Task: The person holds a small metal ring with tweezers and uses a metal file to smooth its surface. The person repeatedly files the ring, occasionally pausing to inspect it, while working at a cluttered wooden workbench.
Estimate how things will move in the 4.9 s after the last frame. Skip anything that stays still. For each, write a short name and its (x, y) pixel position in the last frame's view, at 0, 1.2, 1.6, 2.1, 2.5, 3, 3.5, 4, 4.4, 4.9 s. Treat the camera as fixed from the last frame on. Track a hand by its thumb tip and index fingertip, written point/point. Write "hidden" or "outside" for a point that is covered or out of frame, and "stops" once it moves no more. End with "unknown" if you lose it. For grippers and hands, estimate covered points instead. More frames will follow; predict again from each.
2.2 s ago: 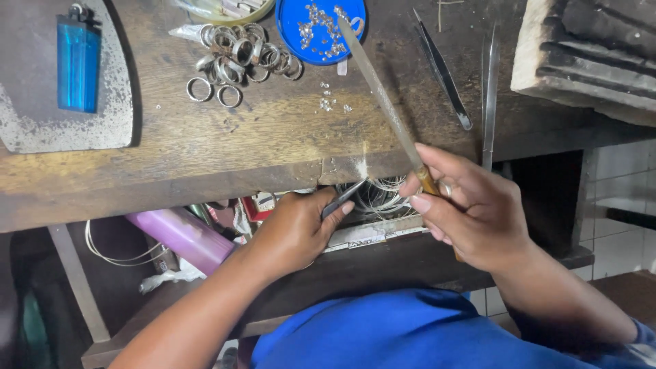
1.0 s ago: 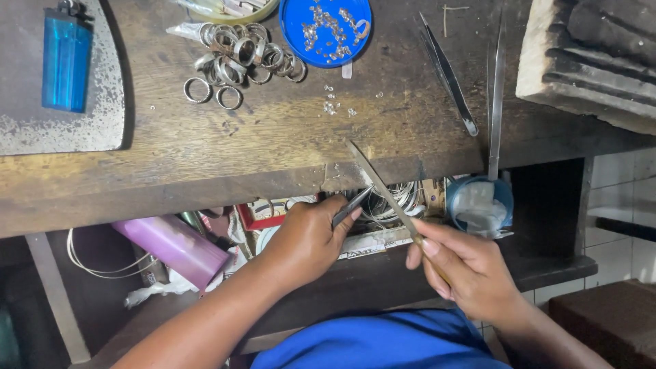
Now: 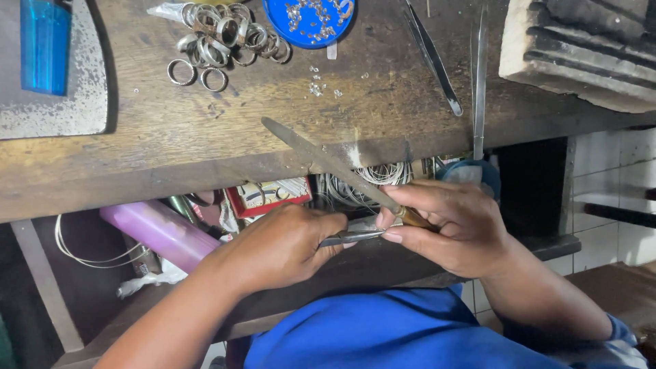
metal file with wooden handle: (364, 186) (381, 177) (401, 165) (398, 218) (396, 217) (397, 215) (386, 200) (405, 136) (389, 139) (388, 136)
dark pointed plier-like tweezers: (340, 239) (344, 238) (335, 203) (342, 199) (344, 198) (343, 199) (343, 198) (349, 221) (352, 235) (354, 235)
tiny metal ring: (384, 233) (385, 229) (363, 178) (360, 171) (361, 170) (361, 170) (362, 170) (379, 199) (386, 218) (389, 215)
left hand: (351, 245)/(330, 245) (356, 250)/(335, 245) (348, 208)/(326, 226) (355, 199)/(346, 217) (355, 199)/(349, 210) (353, 200)/(348, 212) (353, 201)/(345, 213) (365, 223)/(348, 238) (375, 244)/(353, 253) (373, 245)/(350, 250)
right hand: (384, 229)/(387, 188) (382, 230)/(397, 187) (416, 216)/(415, 167) (418, 243)/(400, 213) (415, 245)/(402, 213) (415, 236)/(400, 205) (407, 227)/(394, 196) (399, 212)/(415, 153) (389, 217)/(393, 163) (395, 215)/(393, 159)

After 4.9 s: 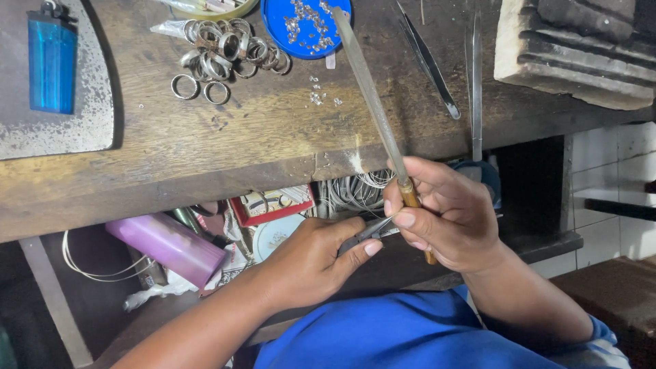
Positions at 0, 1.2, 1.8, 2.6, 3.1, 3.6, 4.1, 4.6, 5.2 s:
metal file with wooden handle: (388, 139) (395, 132) (408, 235) (390, 212) (421, 191) (434, 206) (431, 199) (404, 185) (356, 173)
dark pointed plier-like tweezers: (359, 238) (358, 232) (345, 202) (347, 202) (339, 197) (331, 202) (333, 205) (330, 202) (343, 233)
tiny metal ring: (393, 217) (389, 211) (361, 171) (363, 172) (364, 174) (362, 184) (365, 186) (361, 185) (383, 225)
left hand: (378, 247)/(355, 254) (372, 240)/(351, 252) (357, 202)/(352, 219) (360, 202)/(357, 212) (345, 201)/(337, 206) (327, 212)/(331, 203) (325, 218)/(324, 206) (324, 215)/(325, 207) (350, 238)/(329, 244)
right hand: (398, 217)/(394, 162) (394, 215)/(413, 162) (429, 255)/(410, 223) (410, 242)/(395, 210) (442, 212)/(427, 182) (458, 218)/(432, 198) (459, 208)/(430, 194) (438, 196)/(408, 176) (382, 226)/(378, 180)

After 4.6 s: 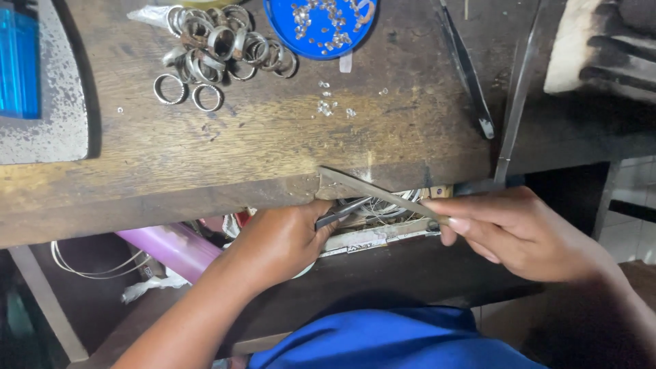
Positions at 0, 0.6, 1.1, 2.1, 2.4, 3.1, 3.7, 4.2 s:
metal file with wooden handle: (420, 210) (367, 203) (375, 209) (373, 193) (417, 196) (430, 250) (464, 238) (389, 197)
dark pointed plier-like tweezers: (336, 214) (347, 261) (349, 264) (350, 253) (340, 216) (345, 216) (345, 216) (348, 255)
tiny metal ring: (372, 198) (393, 261) (393, 263) (392, 248) (369, 191) (375, 192) (376, 194) (388, 246)
left hand: (329, 229)/(331, 218) (355, 269)/(331, 272) (364, 279)/(337, 274) (356, 264)/(335, 262) (353, 222)/(329, 236) (352, 220)/(342, 225) (354, 222)/(343, 217) (365, 265)/(343, 264)
right hand: (458, 227)/(426, 202) (392, 264)/(393, 215) (394, 260)/(410, 221) (393, 250)/(414, 211) (441, 249)/(433, 204) (454, 275)/(435, 241) (484, 270)/(474, 231) (397, 251)/(400, 198)

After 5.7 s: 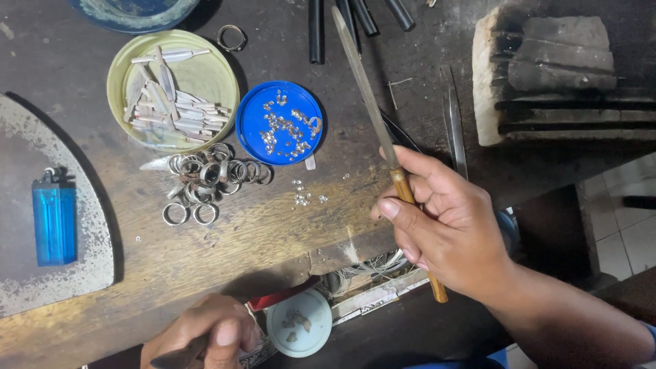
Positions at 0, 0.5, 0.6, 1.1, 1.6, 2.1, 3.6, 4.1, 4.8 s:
metal file with wooden handle: (392, 159) (391, 160) (389, 158) (331, 147) (323, 143) (407, 164) (426, 180) stops
dark pointed plier-like tweezers: (182, 355) (181, 357) (179, 356) (179, 357) (181, 356) (186, 356) (185, 356) (185, 355) (276, 341)
tiny metal ring: hidden hidden hidden hidden hidden hidden hidden (298, 184) (349, 282)
left hand: (230, 320)/(252, 325) (229, 321)/(251, 327) (227, 316)/(252, 325) (216, 322)/(236, 333) (217, 322)/(233, 333) (219, 323)/(238, 331) (219, 325)/(233, 333) (219, 325)/(233, 333) (299, 341)/(301, 340)
right hand: (386, 209)/(388, 149) (389, 207)/(389, 148) (385, 213)/(387, 149) (340, 199)/(340, 132) (331, 197)/(328, 133) (419, 214)/(415, 168) (349, 197)/(298, 176) (311, 194)/(309, 186) (349, 281)/(355, 294)

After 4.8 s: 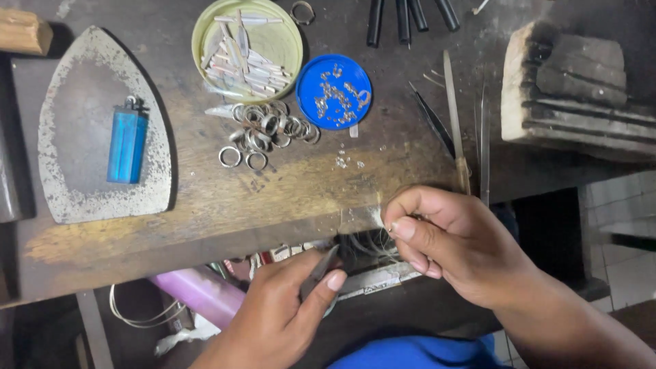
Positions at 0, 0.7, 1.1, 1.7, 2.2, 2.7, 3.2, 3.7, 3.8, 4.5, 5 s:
metal file with wooden handle: (460, 156) (460, 156) (460, 156) (460, 156) (460, 156) (460, 156) (467, 171) (478, 233) (462, 258) (439, 290) (434, 291)
dark pointed plier-like tweezers: (316, 276) (350, 278) (349, 277) (349, 282) (352, 290) (350, 285) (356, 270) (362, 254) stops
tiny metal ring: (392, 227) (381, 255) (380, 255) (381, 256) (382, 267) (380, 257) (377, 239) (375, 224) (377, 230) stops
left hand: (339, 275)/(335, 280) (357, 289)/(346, 283) (353, 289)/(336, 291) (360, 291)/(337, 307) (366, 302)/(354, 305) (364, 293)/(339, 310) (373, 273)/(348, 297) (375, 257)/(360, 285) (375, 262)/(367, 283) (369, 259)/(363, 269) (368, 260)/(361, 267)
right hand: (395, 223)/(393, 240) (387, 253)/(385, 263) (387, 252)/(386, 262) (387, 270)/(381, 253) (387, 273)/(380, 265) (408, 250)/(400, 233) (463, 188)/(478, 151) (497, 265)/(482, 222) (478, 277)/(461, 239) (458, 305)/(437, 272) (450, 310)/(431, 275)

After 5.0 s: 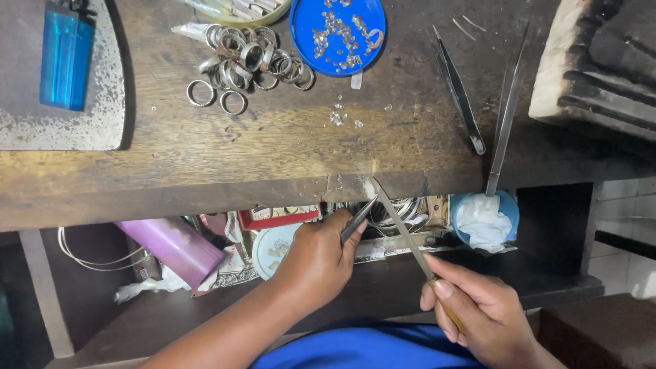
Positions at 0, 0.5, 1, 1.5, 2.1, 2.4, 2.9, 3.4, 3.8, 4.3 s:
metal file with wooden handle: (426, 270) (422, 266) (419, 263) (424, 264) (399, 233) (413, 258) (422, 250) (413, 255) (416, 171) (424, 185)
dark pointed plier-like tweezers: (354, 223) (356, 222) (355, 222) (354, 222) (356, 221) (355, 222) (355, 220) (356, 221) (370, 243) (373, 265)
tiny metal ring: (377, 197) (380, 196) (379, 196) (378, 195) (379, 195) (381, 195) (379, 193) (381, 194) (410, 217) (412, 248)
left hand: (360, 228)/(351, 235) (361, 229)/(352, 231) (362, 228)/(354, 232) (361, 226)/(351, 236) (361, 227)/(355, 235) (361, 228)/(353, 230) (360, 228)/(354, 230) (361, 227)/(353, 231) (379, 254)/(363, 266) (393, 274)/(373, 281)
right hand: (440, 291)/(427, 253) (438, 291)/(426, 254) (434, 287)/(424, 250) (438, 291)/(428, 253) (415, 259)/(405, 223) (429, 285)/(419, 248) (437, 277)/(430, 239) (429, 281)/(420, 244) (412, 235)/(419, 176) (414, 254)/(429, 194)

